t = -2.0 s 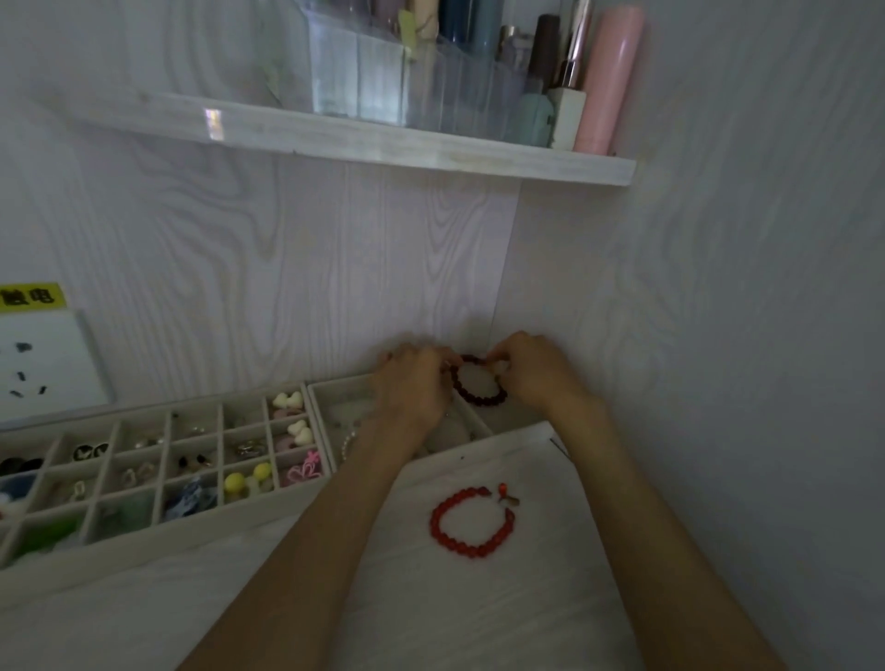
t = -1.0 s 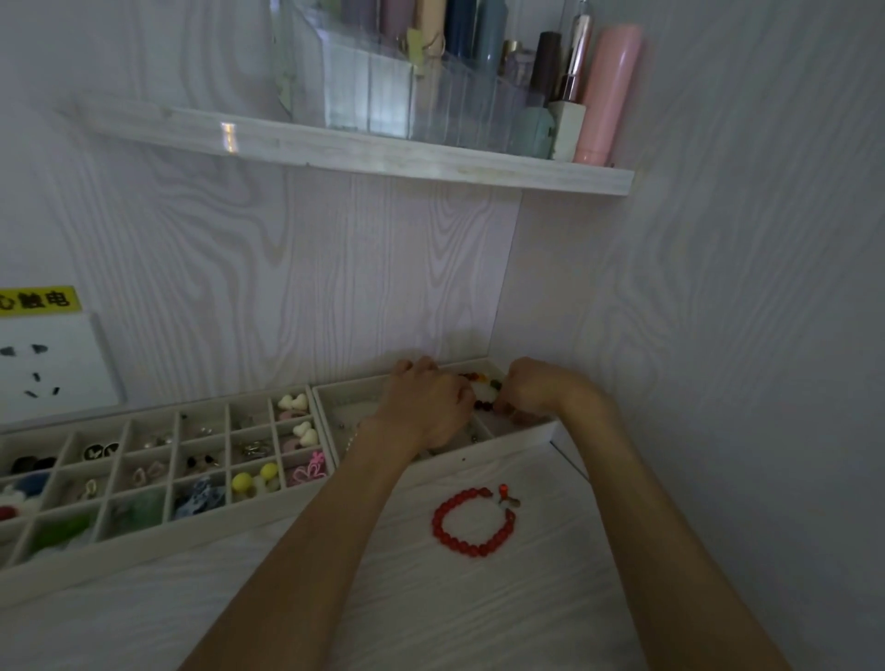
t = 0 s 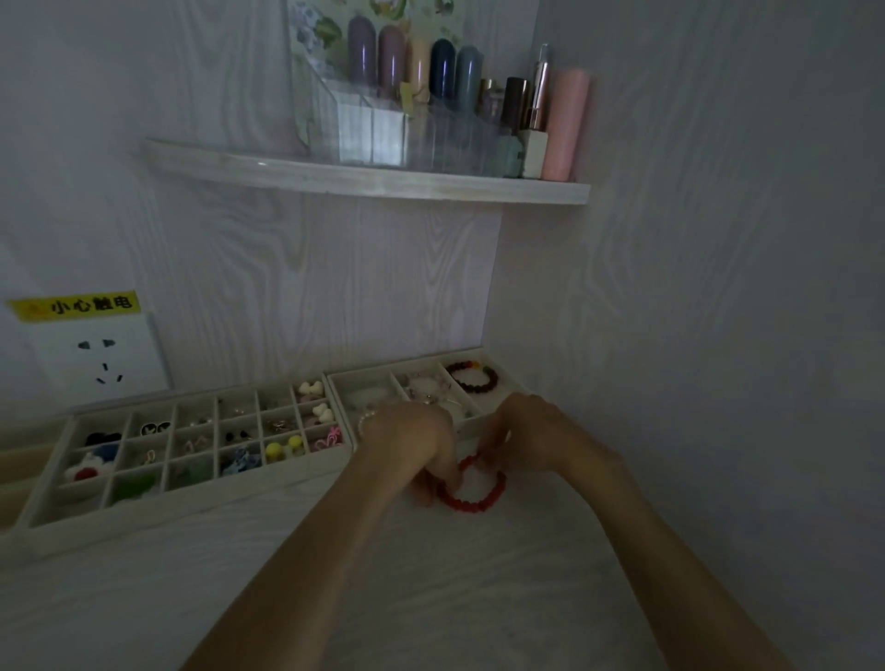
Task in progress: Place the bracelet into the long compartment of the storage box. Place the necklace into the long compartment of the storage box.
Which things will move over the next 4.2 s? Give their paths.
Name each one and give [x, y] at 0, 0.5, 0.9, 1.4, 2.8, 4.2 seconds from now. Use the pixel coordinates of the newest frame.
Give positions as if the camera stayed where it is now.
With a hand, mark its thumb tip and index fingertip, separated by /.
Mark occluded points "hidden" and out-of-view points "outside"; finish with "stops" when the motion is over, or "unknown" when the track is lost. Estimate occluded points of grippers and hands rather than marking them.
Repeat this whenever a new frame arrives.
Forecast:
red bead bracelet: [472, 484] [494, 370] [495, 396] [496, 399] [485, 385] [491, 392]
left hand: [461, 486]/[434, 458] [467, 366]/[462, 373] [468, 373]/[460, 375] [476, 386]/[476, 394] [427, 368]/[438, 360] outside
right hand: [478, 465]/[482, 454] [507, 350]/[508, 350] [512, 376]/[514, 371] [491, 385]/[504, 392] [473, 362]/[462, 363] outside

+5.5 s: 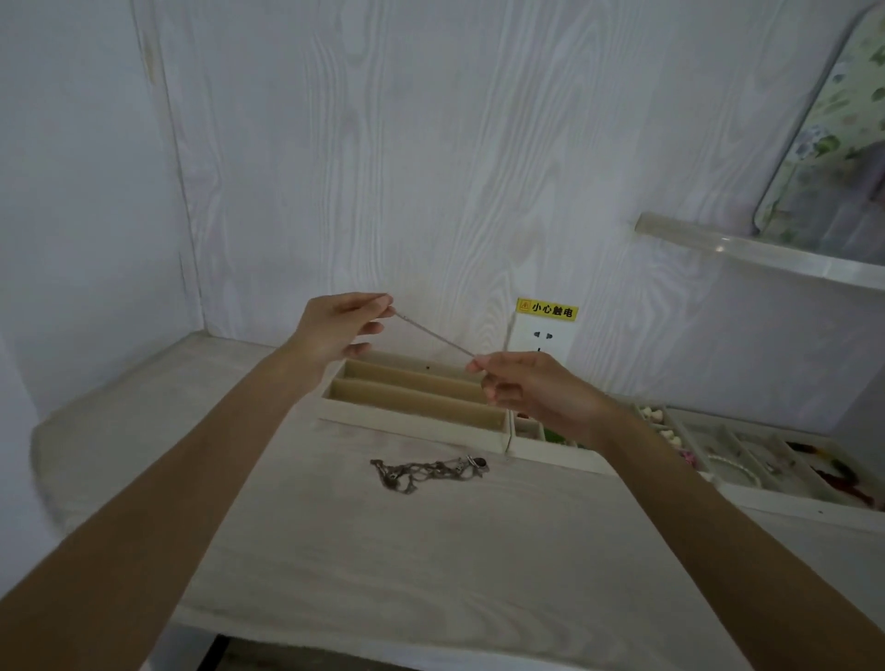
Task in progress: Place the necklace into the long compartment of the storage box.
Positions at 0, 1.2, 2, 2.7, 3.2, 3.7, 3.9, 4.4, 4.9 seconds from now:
silver chain necklace: [433, 333] [429, 325] [431, 358] [428, 376] [424, 378] [423, 362] stops
left hand: [388, 295]/[394, 296] [352, 318]/[355, 321] [362, 340]/[358, 351] [362, 348]/[351, 354] [356, 344]/[351, 354] [368, 342]/[366, 353] [377, 351]/[372, 363] [397, 439]/[403, 446] [444, 454]/[468, 434]
right hand: [479, 360]/[463, 373] [507, 338]/[508, 352] [508, 372]/[509, 376] [499, 371]/[503, 372] [492, 369]/[492, 379] [500, 360]/[494, 369] [478, 394]/[475, 408] [507, 439]/[493, 441] [478, 448]/[479, 451]

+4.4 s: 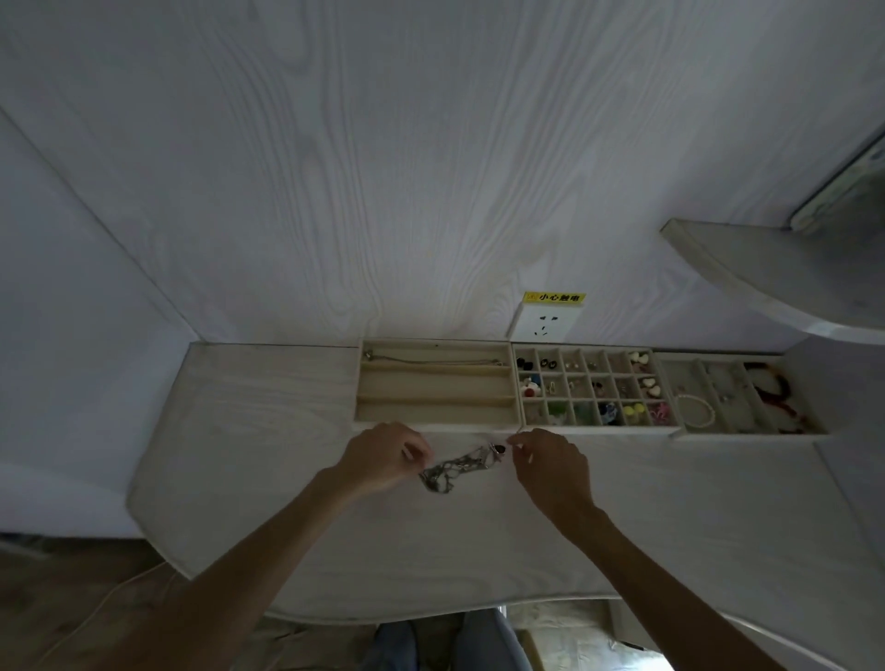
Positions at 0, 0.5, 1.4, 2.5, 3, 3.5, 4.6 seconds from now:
silver necklace with black pendant: [481, 457] [487, 455] [484, 377] [445, 376] [440, 380] stops
left hand: [432, 460]/[436, 458] [471, 462]/[486, 430] [400, 378]/[419, 403] [382, 368]/[382, 366] [379, 366]/[377, 370] [374, 366]/[376, 370] [417, 487]/[425, 463]
right hand: [520, 439]/[507, 431] [498, 455]/[498, 452] [565, 373]/[554, 365] [519, 379]/[519, 377] [502, 370]/[503, 367] [498, 370]/[498, 365] [475, 467]/[467, 451]

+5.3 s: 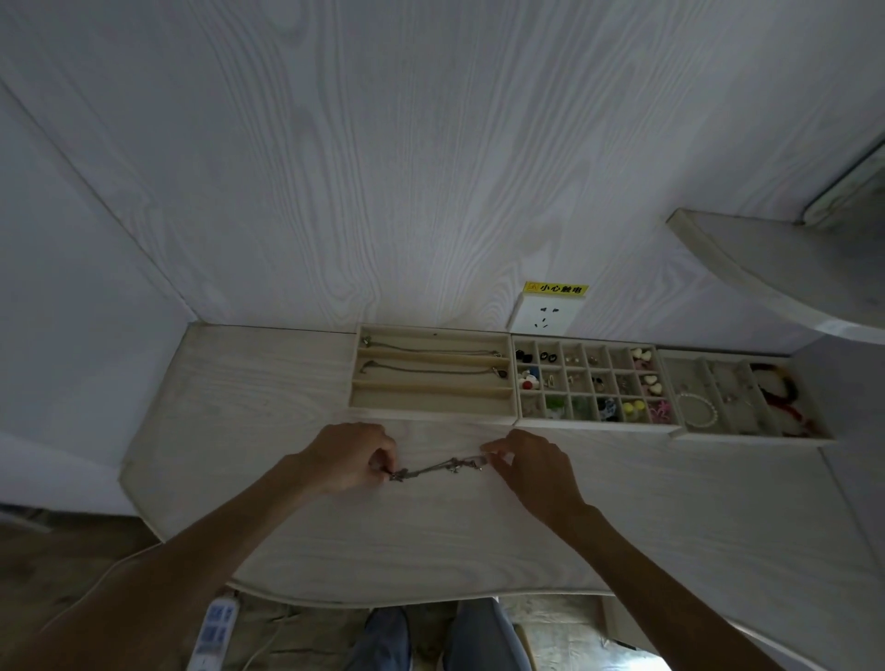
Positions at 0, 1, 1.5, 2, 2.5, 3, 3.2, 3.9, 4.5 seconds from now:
thin silver chain necklace: [437, 468] [462, 468] [448, 448] [443, 432] [449, 417] [459, 383] [460, 368] [456, 370] [443, 376]
silver necklace with openwork pendant: [434, 469] [462, 471] [438, 466] [421, 455] stops
left hand: [387, 472]/[395, 467] [450, 444]/[447, 447] [445, 440]/[445, 439] [426, 422]/[426, 427] [404, 371]/[397, 383] [388, 391]/[393, 396] [381, 370]/[392, 374] [380, 376]/[384, 370] [363, 366]/[375, 366]
right hand: [487, 450]/[480, 443] [481, 482]/[479, 479] [453, 465]/[446, 441] [471, 415]/[468, 427] [520, 386]/[512, 413] [540, 351]/[532, 363] [547, 367]/[542, 370] [542, 351]/[539, 355] [513, 368]/[512, 366]

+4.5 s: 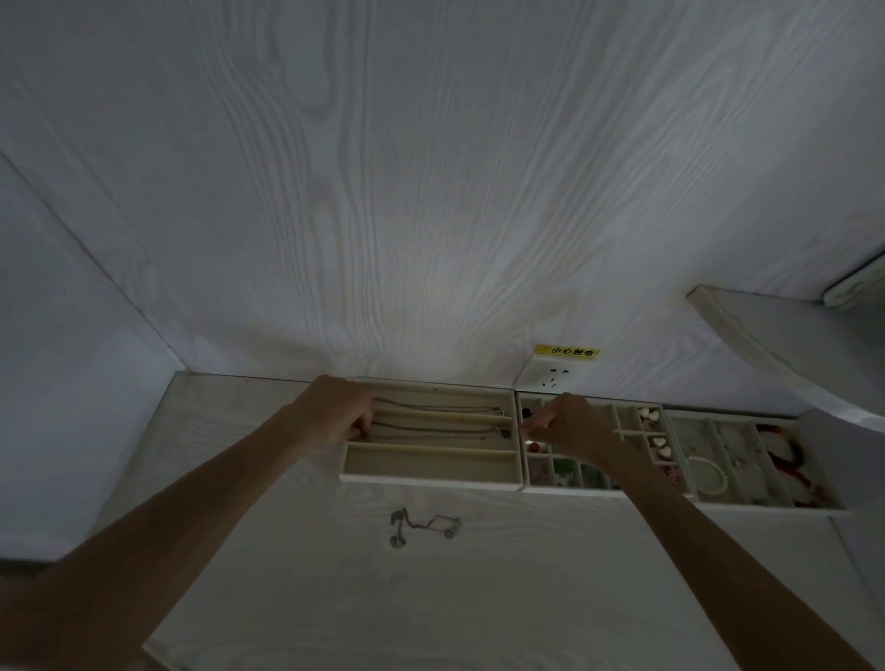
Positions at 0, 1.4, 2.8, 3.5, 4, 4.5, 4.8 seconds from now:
thin silver chain necklace: [447, 437] [436, 440] [432, 460] stops
silver necklace with openwork pendant: [423, 526] [423, 526] [423, 527] [438, 537] [466, 548] [472, 504] [496, 442]
left hand: [363, 426]/[375, 425] [362, 414]/[367, 416] [416, 553]/[390, 528] [377, 515]/[376, 508] [434, 555]/[447, 528] [493, 488]/[501, 503] [462, 434]/[466, 452]
right hand: [521, 431]/[520, 428] [499, 439]/[496, 434] [446, 549]/[448, 521] [493, 582]/[500, 567] [494, 555]/[499, 562] [539, 459]/[524, 478] [542, 409]/[536, 426]

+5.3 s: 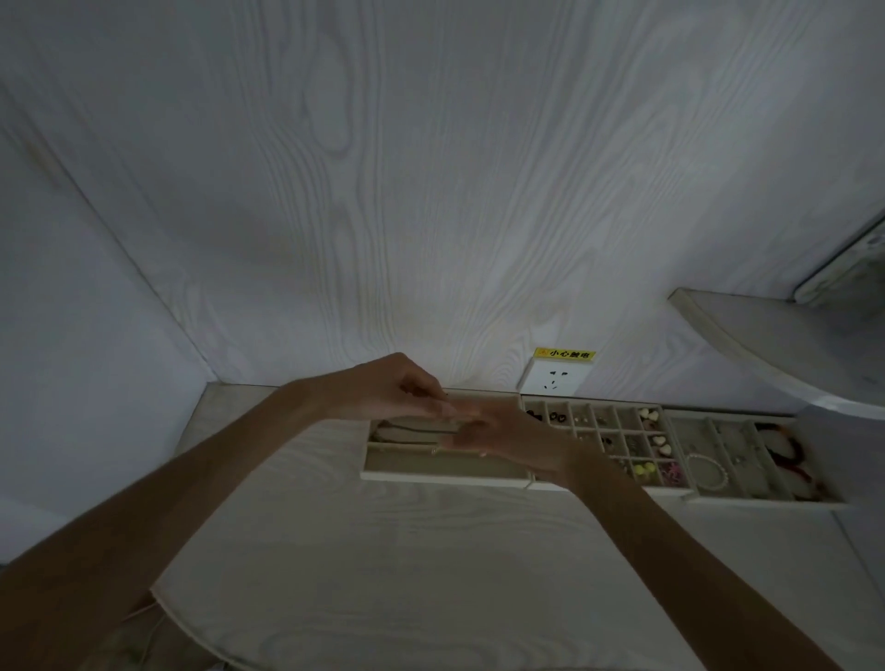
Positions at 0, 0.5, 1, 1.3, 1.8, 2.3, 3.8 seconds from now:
silver necklace with openwork pendant: [466, 433] [475, 417] [453, 445] [446, 450] [447, 466] stops
left hand: [453, 407]/[452, 421] [436, 416]/[443, 427] [395, 456]/[399, 451] [387, 449]/[391, 442] [380, 447]/[386, 450] [386, 448]/[377, 451] [378, 439]/[371, 444]
right hand: [436, 442]/[417, 413] [523, 407]/[511, 428] [512, 444]/[498, 445] [507, 460]/[506, 454] [513, 452]/[512, 451] [516, 450]/[516, 449] [532, 456]/[509, 455]

